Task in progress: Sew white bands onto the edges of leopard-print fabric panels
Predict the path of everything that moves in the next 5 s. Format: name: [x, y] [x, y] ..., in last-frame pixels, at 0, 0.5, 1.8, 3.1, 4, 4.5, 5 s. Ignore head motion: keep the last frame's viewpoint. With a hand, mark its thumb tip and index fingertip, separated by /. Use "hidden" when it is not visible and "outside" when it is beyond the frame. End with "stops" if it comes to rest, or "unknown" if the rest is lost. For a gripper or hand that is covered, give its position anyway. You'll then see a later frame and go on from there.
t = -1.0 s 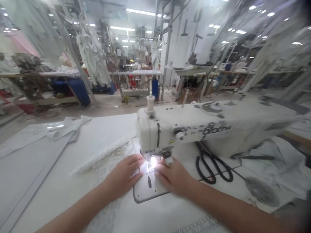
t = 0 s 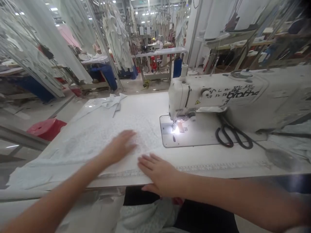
leopard-print fabric panel with sewn white band: [95, 144] [122, 128] [130, 124] [127, 125] [114, 127] [109, 133] [98, 157]
black tailor's scissors: [230, 132] [230, 132] [230, 132] [230, 132] [216, 146] [206, 157] [187, 177]
left hand: [140, 145]/[141, 136] [164, 128]/[166, 121] [171, 132]/[175, 129] [170, 133]/[176, 132] [171, 120]/[176, 119] [164, 127]/[161, 131] [170, 164]/[170, 167]
right hand: [140, 194]/[136, 167] [178, 147]/[174, 136] [179, 141]/[176, 130] [181, 146]/[177, 133] unknown

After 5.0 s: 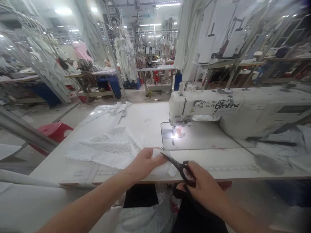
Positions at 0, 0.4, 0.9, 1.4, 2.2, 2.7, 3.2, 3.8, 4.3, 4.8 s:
leopard-print fabric panel with sewn white band: [114, 148] [121, 150] [122, 151] [119, 150] [119, 151] [126, 151] [136, 171] [124, 170] [134, 197] [128, 212]
black tailor's scissors: [184, 171] [204, 173] [192, 165] [197, 171] [223, 140] stops
left hand: [170, 156]/[169, 160] [173, 157]/[171, 157] [177, 162]/[173, 165] [176, 167]/[173, 172] [161, 167]/[165, 164] [166, 169]/[182, 170] [190, 206]/[189, 203] [156, 171]/[159, 165] [142, 208]/[141, 206] [128, 193]/[132, 195]
right hand: [182, 181]/[188, 179] [198, 180]/[209, 182] [190, 170]/[196, 165] [193, 182]/[207, 173] [183, 165]/[182, 161] [181, 174]/[184, 179] [186, 211]/[186, 195] [160, 185]/[159, 184] [171, 209]/[172, 219] [163, 203]/[165, 205]

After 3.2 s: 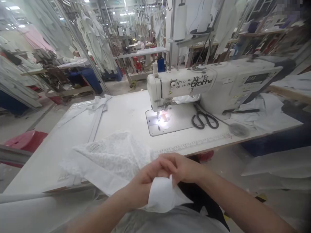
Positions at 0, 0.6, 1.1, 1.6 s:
leopard-print fabric panel with sewn white band: [114, 163] [106, 165] [123, 187] [121, 201]
left hand: [170, 181]/[170, 179] [141, 159]/[144, 153] [127, 195]/[129, 193] [114, 186]/[120, 186]
right hand: [167, 186]/[167, 173] [145, 170]/[145, 169] [161, 187]/[163, 195] [155, 184]/[158, 185]

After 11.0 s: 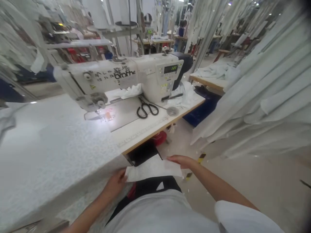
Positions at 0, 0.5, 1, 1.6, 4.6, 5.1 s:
long white fabric band: [153, 169] [159, 165] [155, 167] [112, 161] [108, 149] [106, 148]
left hand: [129, 170]/[130, 169] [146, 164]/[146, 166] [136, 165]/[136, 161] [101, 141]/[105, 137] [100, 131]/[102, 124] [100, 134]/[102, 126]
right hand: [166, 157]/[166, 162] [172, 158]/[171, 161] [172, 155]/[173, 159] [113, 181]/[116, 183] [114, 168]/[110, 168] unknown

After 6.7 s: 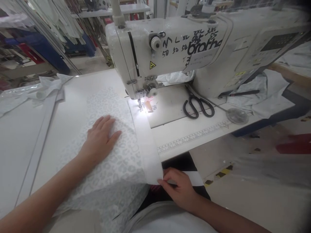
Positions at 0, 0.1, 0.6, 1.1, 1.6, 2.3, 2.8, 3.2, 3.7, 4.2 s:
leopard-print fabric panel: [112, 155] [111, 156] [91, 157] [94, 142] [94, 140] [97, 137] [102, 155] [106, 151] [105, 149] [99, 154]
long white fabric band: [149, 150] [149, 151] [147, 160] [142, 144] [144, 144] [144, 137] [155, 164] [159, 165] [158, 164] [157, 170]
left hand: [118, 131]/[114, 120] [118, 130]/[114, 119] [144, 157]/[148, 143] [139, 141]/[142, 128] [136, 120]/[137, 111] [144, 183]/[152, 151] [157, 201]/[166, 194] [166, 212]/[175, 206] [168, 215]/[175, 207] [151, 182]/[158, 176]
right hand: [161, 180]/[164, 186] [163, 181]/[160, 179] [161, 186]/[156, 189] [153, 156]/[151, 165] [149, 129]/[145, 135] [169, 174]/[166, 168] [174, 201]/[171, 200] [177, 217]/[179, 217] [177, 210]/[181, 219] [182, 212]/[174, 217]

